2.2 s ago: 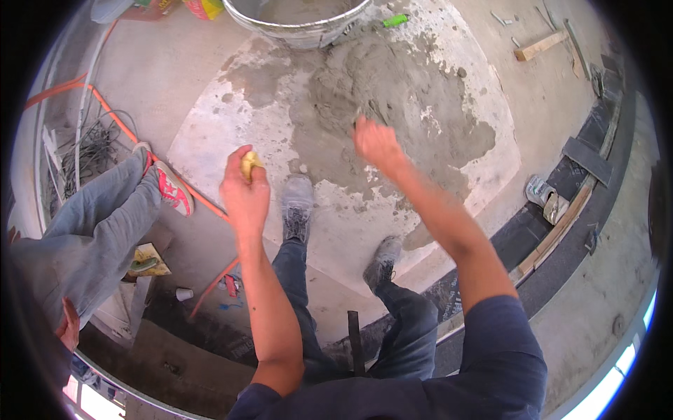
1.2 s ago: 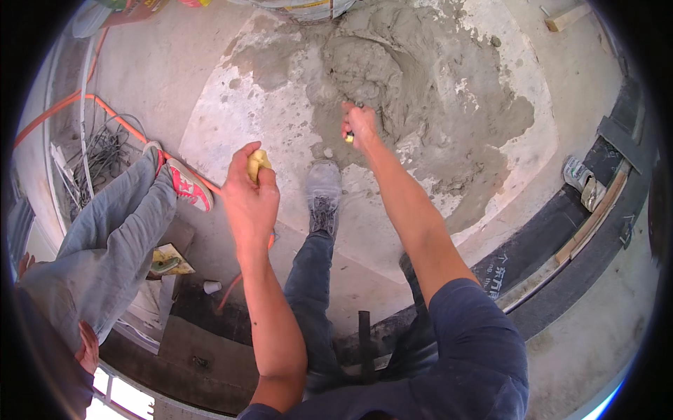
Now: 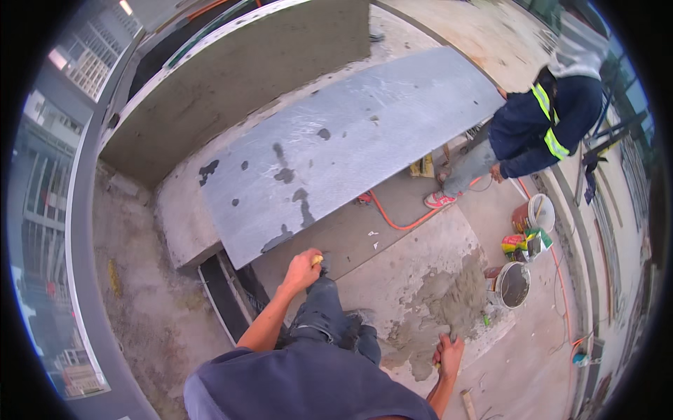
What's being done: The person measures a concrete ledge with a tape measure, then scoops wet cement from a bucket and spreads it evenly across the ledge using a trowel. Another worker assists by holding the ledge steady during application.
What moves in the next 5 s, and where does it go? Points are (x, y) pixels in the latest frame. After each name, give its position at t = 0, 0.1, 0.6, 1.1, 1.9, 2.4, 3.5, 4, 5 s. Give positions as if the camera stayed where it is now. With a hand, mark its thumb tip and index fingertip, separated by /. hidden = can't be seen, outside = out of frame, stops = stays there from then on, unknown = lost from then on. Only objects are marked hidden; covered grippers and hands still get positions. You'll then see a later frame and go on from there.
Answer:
trowel with black and yellow handle: (450, 330) (437, 293) (290, 139) (272, 135) (280, 152) (298, 164) (370, 128) (249, 159) (266, 204)
yellow sponge: (317, 259) (292, 258) (224, 243) (216, 233) (217, 237) (217, 238) (230, 241) (229, 239) (193, 258)
left hand: (318, 265)/(321, 255) (291, 264)/(293, 253) (225, 245)/(224, 236) (218, 235)/(218, 228) (217, 240)/(217, 232) (217, 241)/(216, 233) (230, 243)/(224, 232) (230, 242)/(227, 227) (193, 256)/(189, 250)
right hand: (444, 336)/(446, 340) (428, 296)/(431, 302) (298, 162)/(307, 161) (281, 154)/(291, 154) (282, 156)/(295, 150) (303, 166)/(305, 180) (371, 130)/(372, 145) (250, 164)/(257, 174) (268, 213)/(282, 224)

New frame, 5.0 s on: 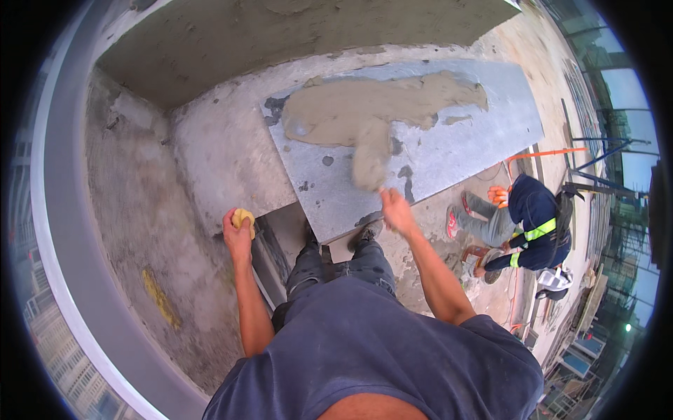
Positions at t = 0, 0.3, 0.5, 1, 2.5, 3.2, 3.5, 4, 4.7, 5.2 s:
trowel with black and yellow handle: (373, 177) (345, 170) (347, 178) (376, 184) (444, 319) (405, 286) (432, 275) (442, 301) (503, 292) (535, 135)
yellow sponge: (243, 220) (248, 232) (256, 228) (203, 134) hidden hidden hidden hidden (121, 19) (121, 19)
left hand: (246, 219)/(236, 209) (249, 231)/(241, 221) (259, 228)/(251, 217) (210, 137)/(193, 131) (441, 260)/(448, 258) (398, 235)/(394, 231) (394, 230)/(391, 227) (397, 242)/(391, 237) (367, 267)/(361, 265) (421, 213)/(421, 209)
right hand: (381, 191)/(386, 203) (350, 173)/(353, 190) (354, 191)/(361, 198) (372, 210)/(375, 206) (437, 324)/(434, 324) (406, 285)/(400, 282) (430, 278)/(425, 274) (443, 305)/(441, 302) (501, 295)/(498, 299) (527, 154)/(525, 155)

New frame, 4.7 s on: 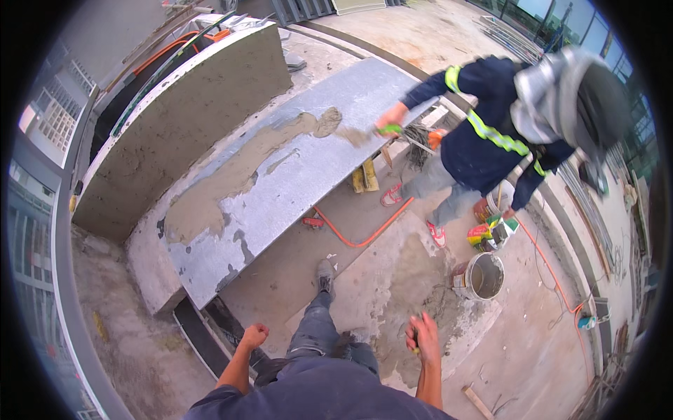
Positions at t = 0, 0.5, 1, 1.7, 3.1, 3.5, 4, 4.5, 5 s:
trowel with black and yellow handle: (419, 311) (328, 110) (332, 101) (373, 94) (363, 81) (317, 113) (368, 82) (370, 87) (395, 94)
left hand: (268, 329)/(266, 329) (264, 263)/(267, 261) (251, 250)/(253, 247) (296, 212)/(282, 201) (297, 222)/(281, 206) (300, 221)/(282, 207) (297, 221)/(279, 207) (291, 221)/(278, 207) (291, 225)/(277, 207)
right hand: (413, 317)/(415, 323) (327, 136)/(334, 137) (332, 124)/(342, 122) (374, 97)/(384, 103) (370, 79)/(375, 87) (324, 112)/(335, 121) (371, 83)/(380, 89) (374, 88)/(382, 99) (405, 97)/(404, 103)

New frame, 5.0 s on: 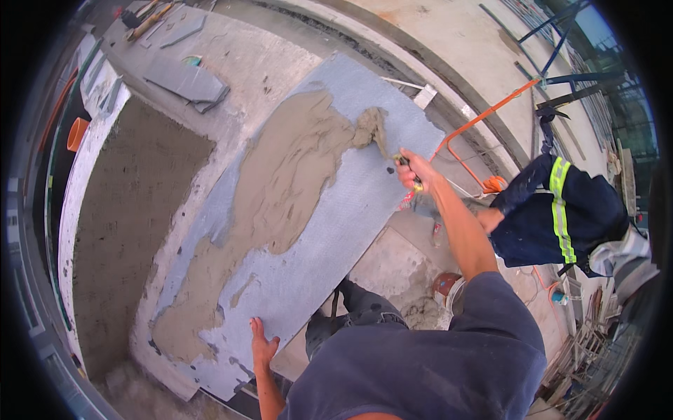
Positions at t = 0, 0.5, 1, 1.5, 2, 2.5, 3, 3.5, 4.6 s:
trowel with black and yellow handle: (385, 144) (330, 194) (358, 218) (306, 122) (288, 188) (346, 99) (378, 130) (285, 232) (386, 139)
right hand: (401, 150)/(400, 164) (341, 198)/(354, 195) (373, 216)/(386, 227) (314, 124)/(326, 134) (299, 197)/(308, 187) (352, 102)/(363, 100) (384, 132)/(390, 145) (296, 238)/(315, 247) (395, 151)/(403, 145)

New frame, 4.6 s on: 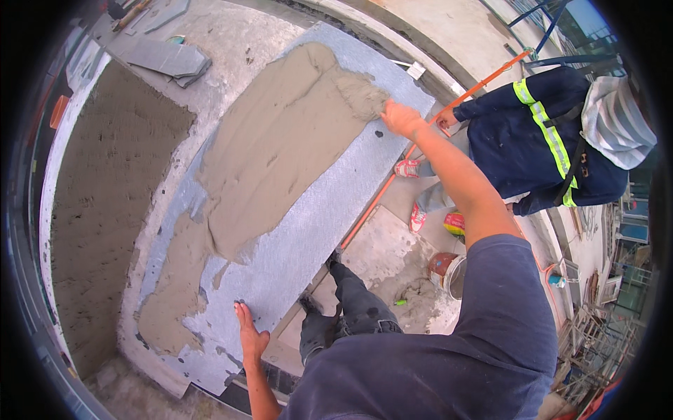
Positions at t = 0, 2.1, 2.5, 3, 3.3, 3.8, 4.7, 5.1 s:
trowel with black and yellow handle: (372, 104) (286, 110) (387, 88) (248, 261) (247, 195) (188, 290) (234, 170) (252, 133)
left hand: (262, 333)/(242, 303) (265, 332)/(243, 304) (263, 331)/(243, 301) (263, 328)/(242, 301) (257, 362)/(244, 349) (249, 386)/(241, 380) (239, 384)/(222, 379) (241, 384)/(222, 378)
right hand: (382, 115)/(391, 109) (295, 106)/(306, 114) (388, 93)/(395, 107) (257, 265)/(273, 263) (254, 206)/(271, 220) (196, 296)/(206, 293) (239, 175)/(252, 163) (253, 145)/(270, 148)

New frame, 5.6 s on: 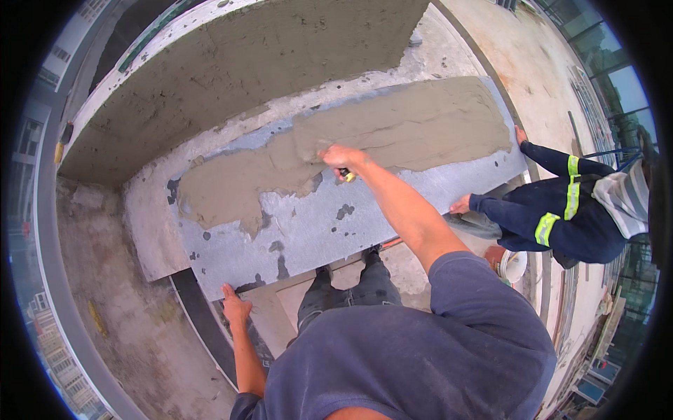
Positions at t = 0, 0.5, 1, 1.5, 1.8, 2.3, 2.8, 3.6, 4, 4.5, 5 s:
trowel with black and yellow handle: (313, 149) (421, 156) (414, 171) (360, 193) (391, 187) (479, 158) (457, 169) (362, 140) (220, 212) (227, 179) (188, 196)
left hand: (245, 302)/(225, 283) (242, 304)/(223, 283) (241, 309)/(223, 289) (301, 350)/(287, 340) (306, 333)/(293, 322) (299, 325)/(289, 313) (306, 330)/(297, 318) (287, 343)/(282, 338) (199, 296)/(195, 292) (206, 274)/(213, 276) (208, 276)/(214, 276)
right hand: (325, 153)/(336, 166) (425, 169)/(431, 168) (422, 186)/(422, 199) (367, 203)/(374, 208) (400, 199)/(407, 195) (484, 166)/(485, 174) (457, 180)/(453, 193) (370, 144)/(374, 163) (227, 216)/(241, 230) (235, 182)/(247, 196) (194, 194)/(205, 198)

